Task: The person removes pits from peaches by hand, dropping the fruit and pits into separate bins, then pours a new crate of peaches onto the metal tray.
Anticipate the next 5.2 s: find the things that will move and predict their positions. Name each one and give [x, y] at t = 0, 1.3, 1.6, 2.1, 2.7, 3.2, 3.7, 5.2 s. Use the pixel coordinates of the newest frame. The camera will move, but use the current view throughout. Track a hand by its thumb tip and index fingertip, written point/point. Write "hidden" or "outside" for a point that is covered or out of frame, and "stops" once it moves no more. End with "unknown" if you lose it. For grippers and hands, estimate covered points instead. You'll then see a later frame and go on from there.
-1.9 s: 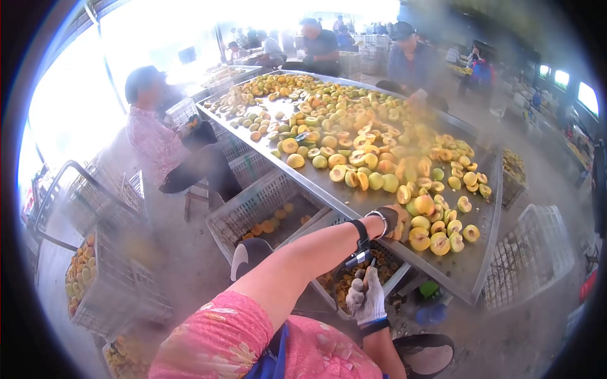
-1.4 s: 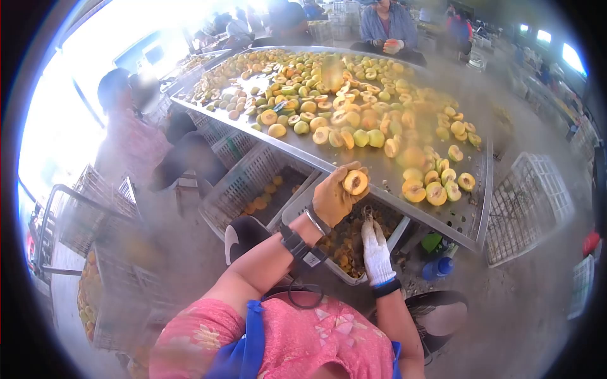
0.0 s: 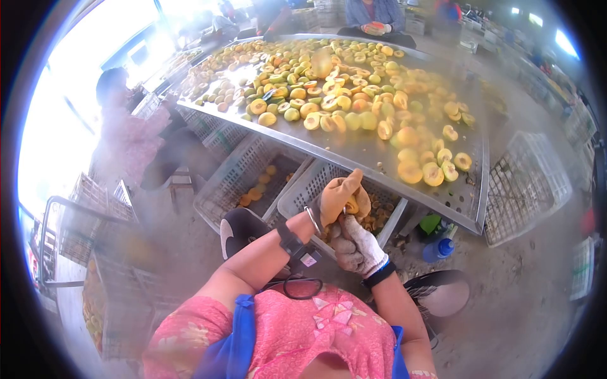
yellow peach half: [410, 171] [392, 170] [366, 151] [349, 183] [353, 196] [347, 195] [352, 195] [341, 211]
small metal pitting knife: [343, 215] [370, 208] [370, 207] [361, 202] [356, 206] [348, 206] [350, 207] [337, 220]
left hand: [354, 171]/[360, 202] [395, 178]/[395, 163] [370, 154]/[369, 139] [337, 164]/[347, 167] [348, 184]/[362, 182] [333, 171]/[354, 181] [338, 171]/[358, 183] [348, 185]/[354, 210]
right hand: [352, 217]/[336, 230] [371, 213]/[358, 222] [371, 211]/[359, 221] [358, 211]/[356, 206] [355, 213]/[354, 210] [349, 215]/[347, 210] [350, 212]/[347, 209] [346, 223]/[334, 238]

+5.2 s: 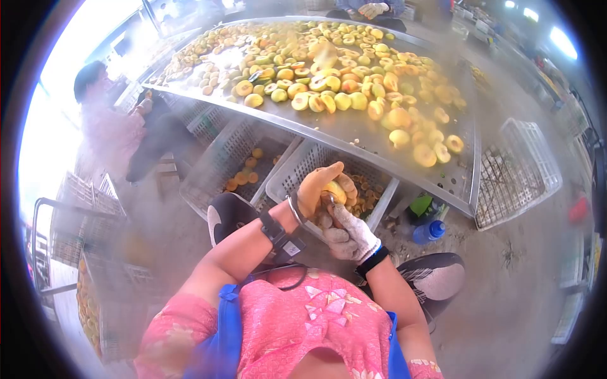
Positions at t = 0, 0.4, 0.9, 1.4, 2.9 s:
yellow peach half: [334, 192] [328, 193] [251, 154] hidden hidden
small metal pitting knife: [330, 202] [324, 203] [330, 205] [351, 231] hidden
left hand: [341, 165]/[347, 191] [334, 166]/[341, 191] [246, 132]/[246, 126] [284, 144]/[281, 133] [294, 160]/[290, 150]
right hand: [340, 205]/[327, 221] [333, 206]/[322, 222] [334, 207]/[332, 218] [351, 234]/[363, 228] [423, 244]/[440, 249]

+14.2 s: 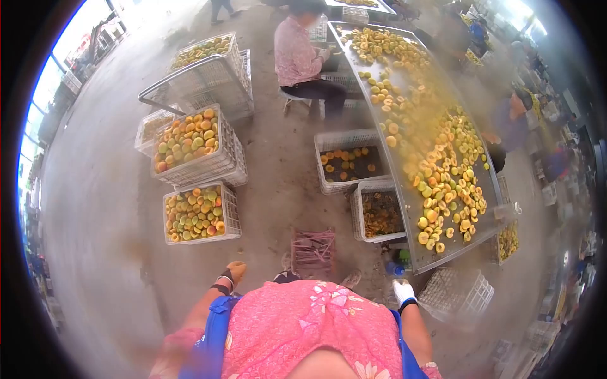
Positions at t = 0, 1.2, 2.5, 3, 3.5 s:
left hand: [245, 266]/[248, 266] [326, 255]/[323, 254] [404, 181]/[403, 181] unknown
right hand: [394, 280]/[393, 283] [427, 279]/[426, 281] [361, 290]/[363, 296] unknown

